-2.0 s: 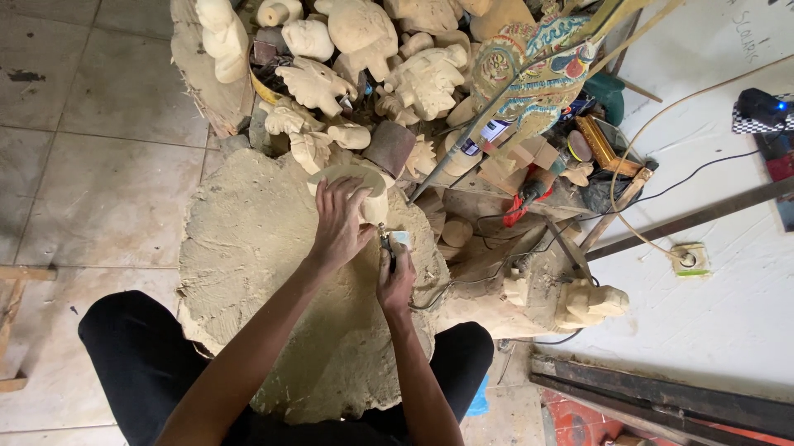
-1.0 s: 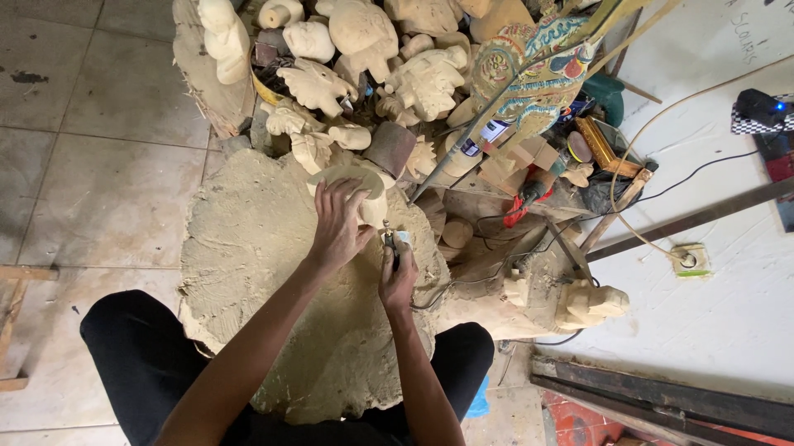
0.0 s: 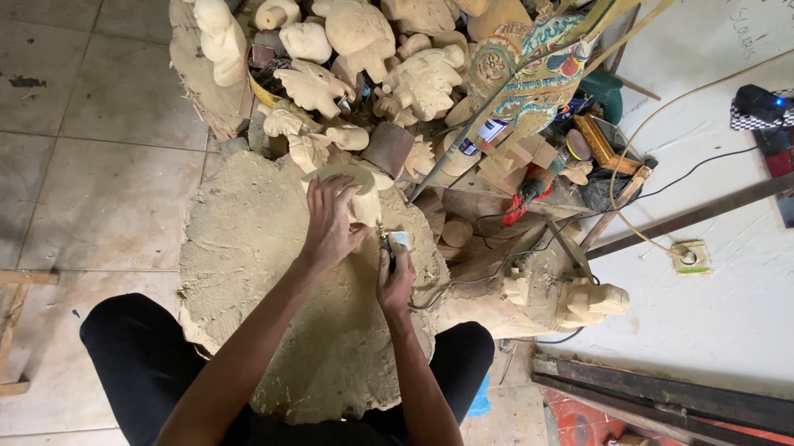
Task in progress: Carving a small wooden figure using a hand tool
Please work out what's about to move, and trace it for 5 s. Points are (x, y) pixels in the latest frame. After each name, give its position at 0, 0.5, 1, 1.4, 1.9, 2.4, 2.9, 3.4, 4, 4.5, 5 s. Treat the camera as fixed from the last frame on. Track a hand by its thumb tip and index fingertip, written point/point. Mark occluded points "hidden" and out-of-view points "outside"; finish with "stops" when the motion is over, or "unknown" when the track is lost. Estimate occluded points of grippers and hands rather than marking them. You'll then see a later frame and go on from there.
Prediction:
pale wooden figure with round base: (354, 196) (355, 197) (365, 195) (364, 195) (365, 194) (363, 195) (363, 194) (362, 196) (347, 204) (344, 209) (344, 211)
left hand: (368, 224)/(359, 185) (366, 222)/(364, 176) (369, 233)/(380, 191) (371, 231)/(380, 191) (370, 232)/(379, 192) (372, 232)/(377, 192) (372, 232)/(377, 190) (374, 228)/(378, 190) (354, 229)/(382, 200) (351, 228)/(372, 182) (356, 239)/(377, 199)

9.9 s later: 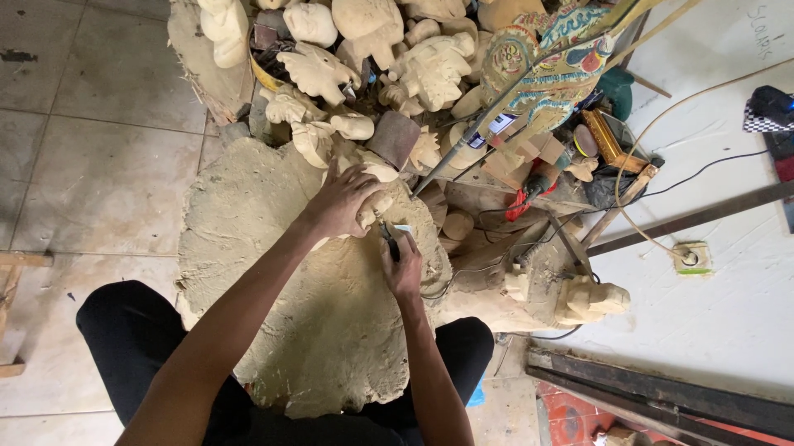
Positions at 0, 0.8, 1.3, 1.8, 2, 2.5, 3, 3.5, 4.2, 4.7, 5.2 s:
left hand: (365, 230)/(381, 188) (360, 228)/(378, 185) (350, 214)/(368, 193) (354, 211)/(367, 191) (359, 230)/(368, 193) (358, 233)/(371, 192) (354, 224)/(371, 193) (357, 235)/(368, 192) (357, 241)/(365, 189) stops

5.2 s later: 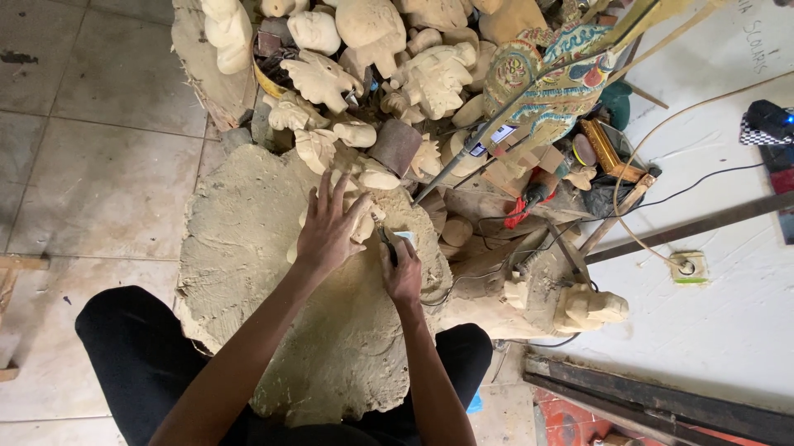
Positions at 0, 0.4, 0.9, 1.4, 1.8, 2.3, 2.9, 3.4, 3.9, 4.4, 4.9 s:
right hand: (381, 245)/(384, 236) (373, 250)/(374, 239) (387, 244)/(392, 234) (389, 243)/(393, 230) (383, 246)/(384, 233) (379, 253)/(377, 240) (383, 246)/(384, 235) (378, 256)/(378, 251) (383, 252)/(381, 243) stops

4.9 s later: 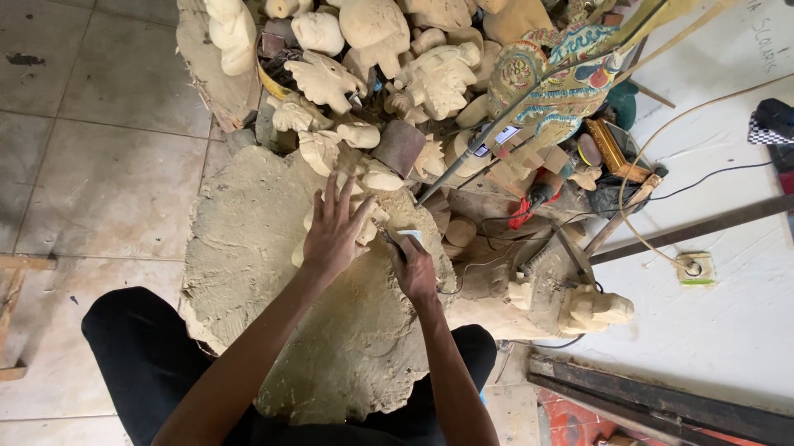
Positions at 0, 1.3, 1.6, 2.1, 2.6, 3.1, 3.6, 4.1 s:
left hand: (362, 247)/(369, 198) (360, 247)/(369, 197) (360, 246)/(370, 198) (360, 245)/(368, 197) (361, 247)/(370, 197) (362, 250)/(371, 192) (353, 218)/(346, 179) (359, 225)/(343, 172)
right hand: (385, 244)/(387, 244) (379, 252)/(377, 248) (380, 255)/(377, 250) (379, 257)/(376, 258) (382, 251)/(381, 254) (383, 245)/(385, 240) (375, 246)/(379, 242) (372, 250)/(375, 242)

